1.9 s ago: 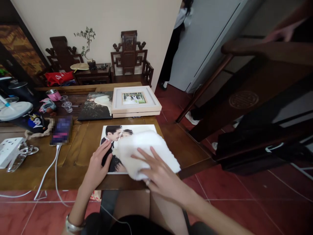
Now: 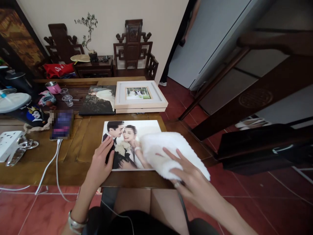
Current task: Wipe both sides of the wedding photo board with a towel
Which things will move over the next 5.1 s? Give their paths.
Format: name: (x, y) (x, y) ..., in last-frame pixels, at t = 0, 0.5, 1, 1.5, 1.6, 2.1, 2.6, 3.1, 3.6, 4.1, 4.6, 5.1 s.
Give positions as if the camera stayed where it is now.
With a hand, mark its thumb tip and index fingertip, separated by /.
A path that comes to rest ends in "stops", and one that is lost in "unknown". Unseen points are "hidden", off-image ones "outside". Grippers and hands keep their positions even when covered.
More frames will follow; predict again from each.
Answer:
white folded towel: (172, 155) (118, 126) (160, 131) (159, 136) (155, 127) (164, 168) (155, 133) (160, 160) (149, 128) (155, 165) (154, 129) (167, 175)
right hand: (177, 178)/(166, 181) (112, 138)/(105, 138) (158, 141)/(151, 142) (158, 149)/(152, 151) (153, 135)/(150, 138) (171, 199)/(160, 204) (155, 147)/(146, 147) (162, 187)/(151, 191) (149, 139)/(139, 138) (156, 189)/(147, 195) (150, 141)/(141, 137) (171, 207)/(157, 210)

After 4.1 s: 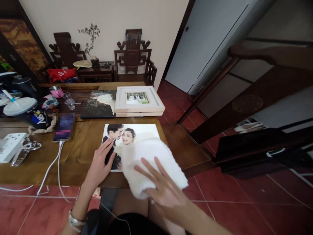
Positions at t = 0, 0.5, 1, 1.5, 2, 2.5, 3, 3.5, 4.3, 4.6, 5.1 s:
white folded towel: (153, 166) (152, 132) (163, 176) (157, 140) (155, 149) (151, 130) (155, 157) (149, 128) (155, 140) (151, 127) (160, 168)
right hand: (154, 189)/(145, 195) (148, 143)/(139, 140) (167, 206)/(154, 209) (154, 152)/(144, 148) (156, 167)/(145, 167) (148, 140)/(141, 140) (156, 180)/(144, 181) (147, 138)/(140, 136) (155, 153)/(147, 155) (148, 132)/(142, 133) (164, 194)/(156, 202)

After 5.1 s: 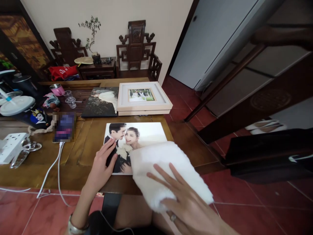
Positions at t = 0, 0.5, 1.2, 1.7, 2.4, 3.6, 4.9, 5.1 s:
white folded towel: (168, 174) (156, 131) (158, 155) (146, 141) (139, 128) (126, 127) (159, 134) (168, 165)
right hand: (173, 204)/(164, 213) (154, 144)/(143, 141) (157, 179)/(144, 180) (145, 161)/(131, 157) (135, 141)/(125, 137) (121, 136)/(115, 137) (157, 144)/(149, 143) (173, 192)/(163, 198)

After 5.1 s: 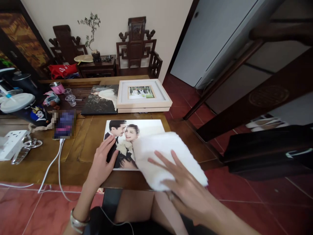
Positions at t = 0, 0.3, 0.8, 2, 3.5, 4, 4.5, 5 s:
white folded towel: (167, 161) (166, 166) (157, 129) (166, 161) (145, 124) (151, 171) (140, 124) (145, 174)
right hand: (172, 187)/(162, 192) (171, 193)/(162, 200) (155, 141)/(146, 140) (172, 189)/(162, 194) (144, 133)/(133, 131) (153, 201)/(142, 205) (135, 136)/(126, 133) (154, 204)/(142, 210)

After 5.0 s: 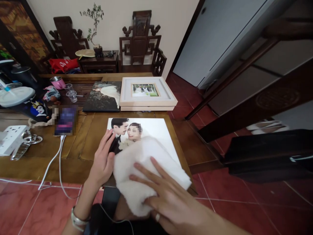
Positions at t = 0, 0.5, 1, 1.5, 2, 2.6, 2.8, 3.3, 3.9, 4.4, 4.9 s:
white folded towel: (148, 174) (131, 125) (153, 125) (168, 165) (160, 123) (169, 172) (166, 142) (167, 137) (165, 145) (162, 129) (166, 168)
left hand: (115, 151)/(117, 133) (119, 150)/(122, 140) stops
right hand: (157, 205)/(144, 210) (127, 138)/(119, 136) (147, 130)/(143, 132) (179, 198)/(166, 203) (157, 130)/(154, 134) (183, 206)/(169, 211) (170, 160)/(160, 163) (167, 153)/(160, 156) (170, 166)/(159, 169) (161, 143)/(153, 145) (178, 201)/(164, 205)

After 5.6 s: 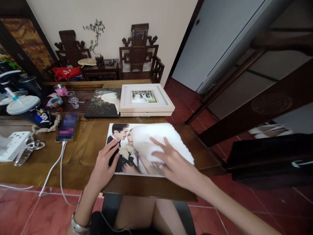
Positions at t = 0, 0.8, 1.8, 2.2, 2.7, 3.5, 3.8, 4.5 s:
white folded towel: (160, 144) (153, 128) (148, 128) (155, 176) (146, 128) (165, 148) (130, 159) (133, 130)
left hand: (118, 155)/(122, 144) (118, 154)/(121, 144) (118, 155)/(121, 145) (118, 154)/(122, 144) (117, 154)/(121, 144) (116, 154)/(120, 142) (100, 159)/(107, 137) (118, 155)/(121, 145)
right hand: (161, 161)/(150, 160) (150, 138)/(140, 135) (146, 137)/(136, 134) (158, 207)/(143, 207) (143, 140)/(133, 136) (163, 162)/(151, 159) (128, 187)/(117, 184) (127, 140)/(120, 139)

